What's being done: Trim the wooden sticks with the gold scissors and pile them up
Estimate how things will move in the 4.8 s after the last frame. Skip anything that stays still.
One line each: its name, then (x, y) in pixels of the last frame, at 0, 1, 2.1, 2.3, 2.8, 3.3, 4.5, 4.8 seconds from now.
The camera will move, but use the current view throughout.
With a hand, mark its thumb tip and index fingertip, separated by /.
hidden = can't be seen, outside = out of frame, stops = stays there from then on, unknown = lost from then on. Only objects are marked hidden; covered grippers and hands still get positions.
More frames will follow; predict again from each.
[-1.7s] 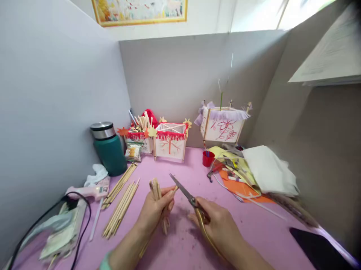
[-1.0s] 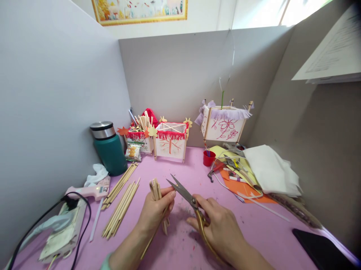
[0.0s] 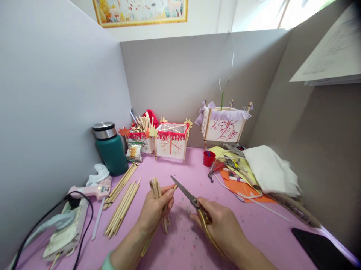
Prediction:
right hand: (194, 215)/(196, 209) (195, 214)/(196, 206) (193, 216)/(195, 199) (195, 214)/(195, 200) (199, 212)/(197, 206) (196, 212)/(197, 200) (198, 212)/(197, 207) (194, 214)/(196, 214)

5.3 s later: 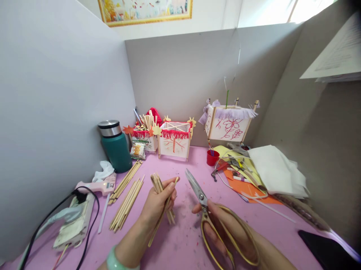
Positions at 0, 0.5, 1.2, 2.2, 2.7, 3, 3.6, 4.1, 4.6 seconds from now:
gold-handled scissors: (205, 205) (199, 208) (208, 198) (209, 201) (207, 209) (229, 192) (220, 195) (205, 200) (205, 201)
bundle of wooden sticks: (164, 198) (164, 199) (164, 199) (162, 194) (172, 201) (175, 210) (180, 224) (170, 214) (169, 214)
left hand: (176, 182)/(179, 178) (176, 183)/(179, 180) (174, 182)/(180, 179) (158, 177)/(160, 170) (167, 179)/(169, 173) (182, 190)/(185, 180) (197, 208)/(204, 200) (179, 191)/(182, 184) (181, 194)/(182, 186)
right hand: (206, 200)/(192, 211) (199, 217)/(196, 205) (207, 204)/(205, 196) (200, 210)/(200, 200) (201, 215)/(197, 204) (218, 195)/(215, 187) (212, 200)/(207, 194) (210, 207)/(204, 195) (212, 209)/(205, 195)

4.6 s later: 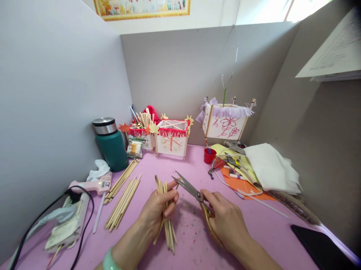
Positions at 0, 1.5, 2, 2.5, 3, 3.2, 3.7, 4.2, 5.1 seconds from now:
right hand: (208, 206)/(201, 193) (205, 207)/(199, 197) (204, 206)/(198, 200) (207, 208)/(201, 201) (206, 208)/(200, 199) (208, 209)/(201, 198) (206, 206)/(202, 202) (208, 206)/(202, 201) (207, 206)/(201, 197)

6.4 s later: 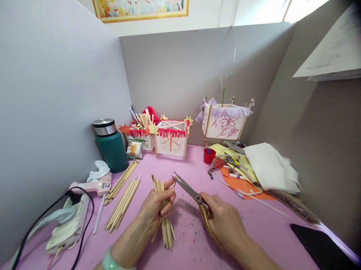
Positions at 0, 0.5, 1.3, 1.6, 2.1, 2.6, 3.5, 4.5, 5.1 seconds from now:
gold-handled scissors: (200, 201) (201, 199) (201, 202) (201, 201) (200, 200) (201, 202) (202, 200) (206, 199) (209, 197)
bundle of wooden sticks: (164, 211) (163, 211) (162, 213) (163, 213) (162, 213) (162, 213) (163, 211) (165, 202) (127, 191)
left hand: (176, 190)/(177, 180) (174, 190)/(177, 179) (174, 191)/(177, 182) (173, 190)/(178, 181) (171, 189)/(175, 180) (172, 191)/(176, 184) (174, 190)/(178, 182) (179, 188)/(175, 192) (137, 186)/(135, 190)
right hand: (207, 207)/(200, 200) (205, 205)/(200, 198) (206, 206)/(202, 204) (204, 205)/(201, 206) (205, 205)/(199, 198) (205, 206)/(202, 203) (207, 205)/(201, 200) (206, 192)/(195, 204) (210, 191)/(201, 202)

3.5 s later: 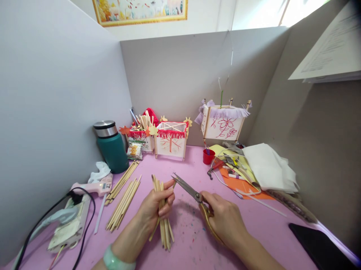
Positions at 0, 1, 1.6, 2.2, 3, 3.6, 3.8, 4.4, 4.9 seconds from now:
gold-handled scissors: (201, 200) (205, 198) (208, 197) (205, 197) (207, 200) (204, 196) (202, 197) (200, 200) (199, 202)
bundle of wooden sticks: (162, 211) (165, 202) (127, 191) (128, 193) (152, 195) (162, 203) stops
left hand: (173, 190)/(177, 182) (178, 188)/(174, 192) (138, 187)/(135, 191) (136, 192)/(135, 192) (171, 187)/(171, 183) (177, 192)/(177, 181) (178, 194)/(176, 182) (178, 185)/(176, 190) (175, 186)/(176, 184)
right hand: (205, 205)/(200, 199) (205, 192)/(194, 204) (208, 190)/(200, 202) (205, 194)/(198, 205) (204, 198)/(198, 205) (201, 204)/(201, 194) (200, 205)/(201, 192) (200, 207)/(199, 193) (199, 207)/(198, 200)

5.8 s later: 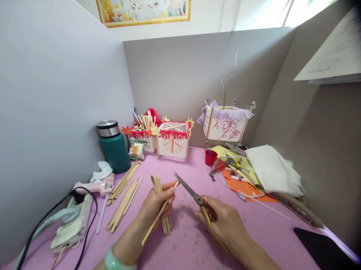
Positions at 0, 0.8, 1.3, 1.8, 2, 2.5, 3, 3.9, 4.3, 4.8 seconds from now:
gold-handled scissors: (201, 202) (201, 204) (196, 214) (194, 221) (193, 219) (197, 212) (201, 206) stops
bundle of wooden sticks: (162, 204) (162, 204) (156, 204) (146, 197) (147, 197) (143, 195) (149, 197) (162, 205) stops
left hand: (176, 188)/(180, 183) (175, 187)/(178, 183) (166, 181)/(164, 185) (152, 174)/(153, 182) (154, 174)/(153, 182) (146, 173)/(146, 180) (153, 176)/(150, 179) (177, 189)/(179, 191) (177, 186)/(177, 186) (179, 187)/(174, 197)
right hand: (198, 212)/(200, 207) (202, 210)/(203, 212) (199, 220)/(195, 214) (200, 224)/(191, 212) (202, 222)/(191, 211) (200, 220)/(195, 210) (200, 214)/(197, 202) (202, 218)/(203, 217) (203, 209)/(201, 198) (206, 211)/(201, 197)

